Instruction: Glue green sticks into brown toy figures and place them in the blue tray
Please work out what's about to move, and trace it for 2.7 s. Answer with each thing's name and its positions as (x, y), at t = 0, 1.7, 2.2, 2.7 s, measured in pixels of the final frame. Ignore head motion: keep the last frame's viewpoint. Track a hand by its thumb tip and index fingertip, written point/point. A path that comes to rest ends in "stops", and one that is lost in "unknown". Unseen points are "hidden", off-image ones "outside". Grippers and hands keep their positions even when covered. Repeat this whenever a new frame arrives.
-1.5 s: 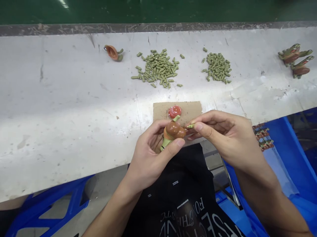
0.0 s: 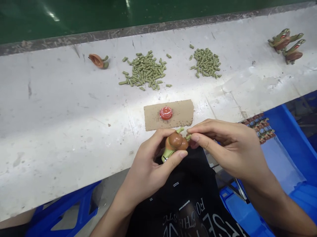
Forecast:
brown toy figure with green limbs: (175, 144) (261, 151) hidden hidden
left hand: (186, 151)/(183, 141) (206, 158)/(199, 150) (115, 168)/(123, 164) outside
right hand: (190, 138)/(184, 138) (259, 144)/(263, 149) unknown

